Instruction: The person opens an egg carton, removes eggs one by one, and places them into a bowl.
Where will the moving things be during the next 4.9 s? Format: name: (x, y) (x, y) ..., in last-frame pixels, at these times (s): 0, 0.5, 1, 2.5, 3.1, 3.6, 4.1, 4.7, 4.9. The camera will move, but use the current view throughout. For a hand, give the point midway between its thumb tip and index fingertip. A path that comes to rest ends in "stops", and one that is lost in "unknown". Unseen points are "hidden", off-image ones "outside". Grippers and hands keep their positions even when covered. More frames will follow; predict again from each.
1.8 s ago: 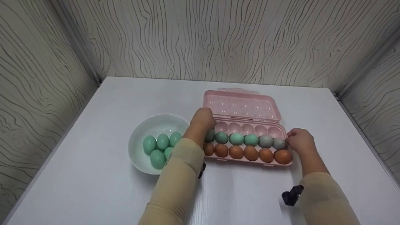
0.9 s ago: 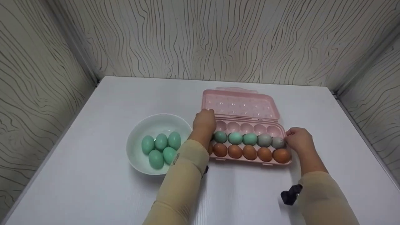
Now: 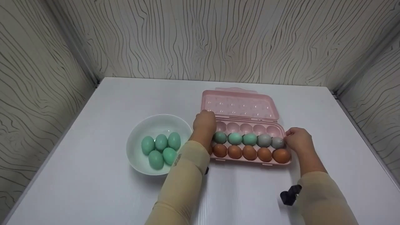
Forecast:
mint green egg: hidden hidden hidden (181, 116) (170, 121) (167, 128) (167, 132) stops
left hand: (216, 127) (216, 127) (219, 126) (188, 119) (176, 125) (173, 131) (173, 136) (171, 134) (171, 133)

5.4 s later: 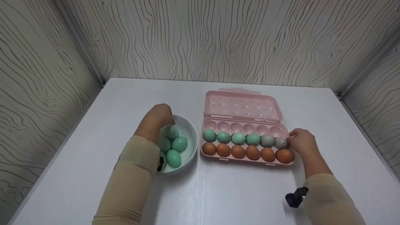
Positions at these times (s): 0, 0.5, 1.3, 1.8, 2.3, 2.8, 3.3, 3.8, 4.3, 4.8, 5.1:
pale grey egg: (281, 142) (281, 142) (281, 142) (279, 142) (278, 141) (281, 133) (265, 128) (244, 126) (234, 127) (231, 126) (223, 120)
left hand: (179, 126) (185, 119) (205, 114) (215, 118) (220, 124) (223, 126) (230, 128) (238, 129) (241, 128) (238, 128) (232, 124)
right hand: (292, 143) (293, 135) (281, 142) (281, 145) (282, 145) (283, 137) (268, 130) (247, 129) (238, 129) (238, 128) (240, 127)

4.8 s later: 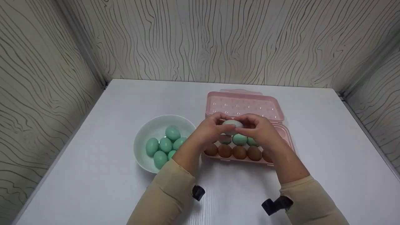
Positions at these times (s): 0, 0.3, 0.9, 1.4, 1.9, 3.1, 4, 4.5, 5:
pale grey egg: (233, 127) (224, 121) (199, 109) (176, 110) (164, 123) hidden (161, 133) stops
left hand: (239, 129) (233, 125) (208, 114) (185, 115) (171, 129) (167, 137) (169, 129) (186, 116) (203, 115)
right hand: (239, 129) (242, 128) (246, 128) (248, 127) (249, 127) (248, 128) (252, 125) (259, 123) (270, 127)

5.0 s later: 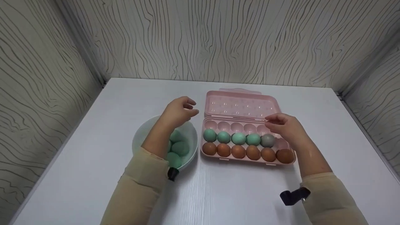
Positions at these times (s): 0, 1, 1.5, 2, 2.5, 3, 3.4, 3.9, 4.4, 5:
pale grey egg: (267, 141) (267, 140) (269, 138) (271, 131) (258, 124) (241, 123) (231, 124) (225, 123) (221, 124) (202, 115)
left hand: (202, 114) (212, 124) (213, 125) (215, 126) (220, 126) (231, 127) (235, 130) (234, 129) (230, 129) (210, 121)
right hand: (269, 126) (268, 142) (271, 141) (273, 133) (261, 127) (246, 125) (236, 126) (232, 125) (232, 126) (239, 123)

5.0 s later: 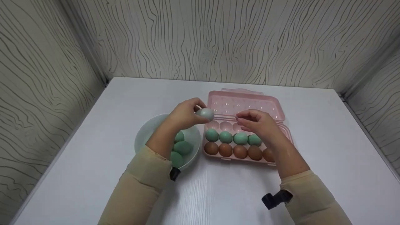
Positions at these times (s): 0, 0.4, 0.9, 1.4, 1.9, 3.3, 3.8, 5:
pale grey egg: (205, 114) (188, 113) (177, 120) (172, 123) (172, 124) (172, 130) stops
left hand: (212, 121) (196, 118) (185, 125) (178, 128) (178, 130) (186, 117) (200, 116) (216, 131)
right hand: (241, 123) (247, 122) (250, 123) (252, 123) (251, 123) (256, 124) (259, 130) (256, 144)

